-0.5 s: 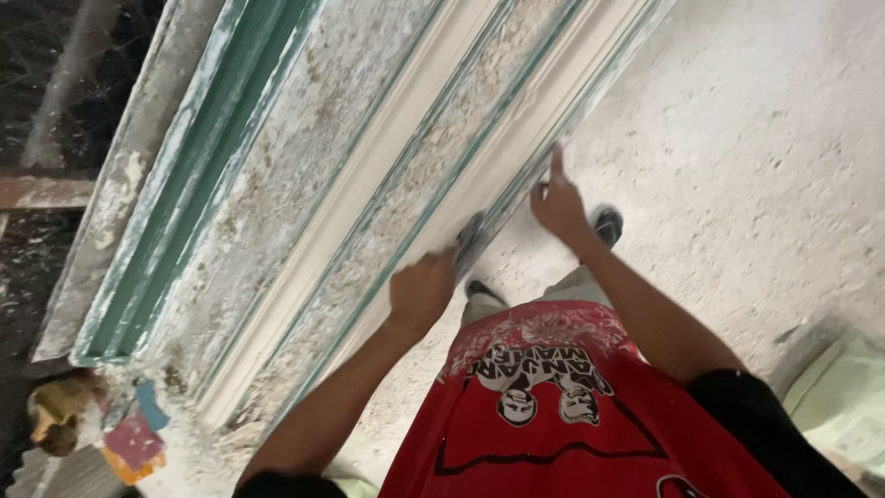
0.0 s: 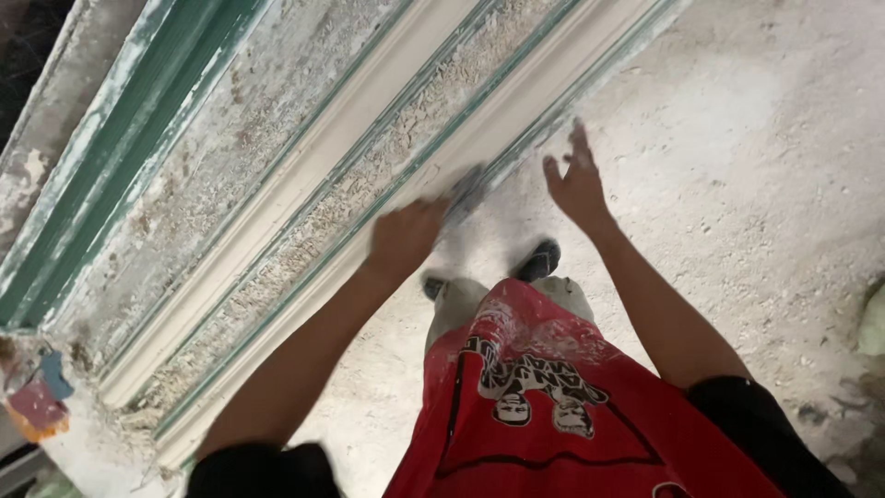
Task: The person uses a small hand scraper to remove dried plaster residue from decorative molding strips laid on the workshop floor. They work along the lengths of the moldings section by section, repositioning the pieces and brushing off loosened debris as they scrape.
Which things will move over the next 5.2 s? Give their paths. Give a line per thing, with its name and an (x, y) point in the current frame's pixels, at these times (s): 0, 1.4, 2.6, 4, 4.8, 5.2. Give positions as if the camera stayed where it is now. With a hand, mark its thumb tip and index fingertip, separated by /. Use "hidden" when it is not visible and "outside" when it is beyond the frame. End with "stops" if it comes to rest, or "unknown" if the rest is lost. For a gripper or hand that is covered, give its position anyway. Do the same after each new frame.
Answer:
small metal hand scraper: (463, 190) outside (651, 1) (683, 1) (729, 24) outside
left hand: (435, 218)/(446, 197) (638, 19)/(640, 17) (629, 29)/(632, 11) (685, 45)/(670, 48) (725, 29)/(716, 42) outside
right hand: (545, 156)/(577, 117) (615, 100)/(623, 79) outside outside outside outside

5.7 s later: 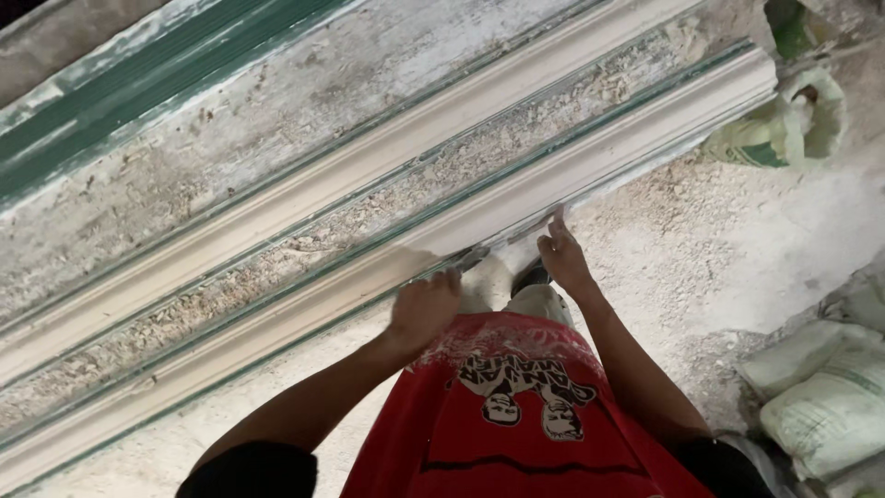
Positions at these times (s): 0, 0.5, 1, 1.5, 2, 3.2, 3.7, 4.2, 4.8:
small metal hand scraper: (467, 260) (471, 247) (503, 249) (484, 242) (522, 216) (525, 215) (550, 203) (574, 193) (568, 195)
left hand: (445, 302)/(442, 279) (439, 269)/(449, 254) (503, 267)/(503, 253) (460, 265)/(462, 244) (493, 237)/(508, 222) (499, 236)/(506, 221) (514, 218)/(516, 213) (538, 212)/(545, 199) (546, 211)/(553, 197)
right hand: (539, 232)/(560, 201) (547, 243)/(549, 217) (561, 235)/(581, 199) (566, 227)/(587, 196) (570, 225)/(592, 195) (564, 225)/(582, 198) (573, 224)/(601, 191) (579, 219)/(608, 188) (593, 215)/(621, 184)

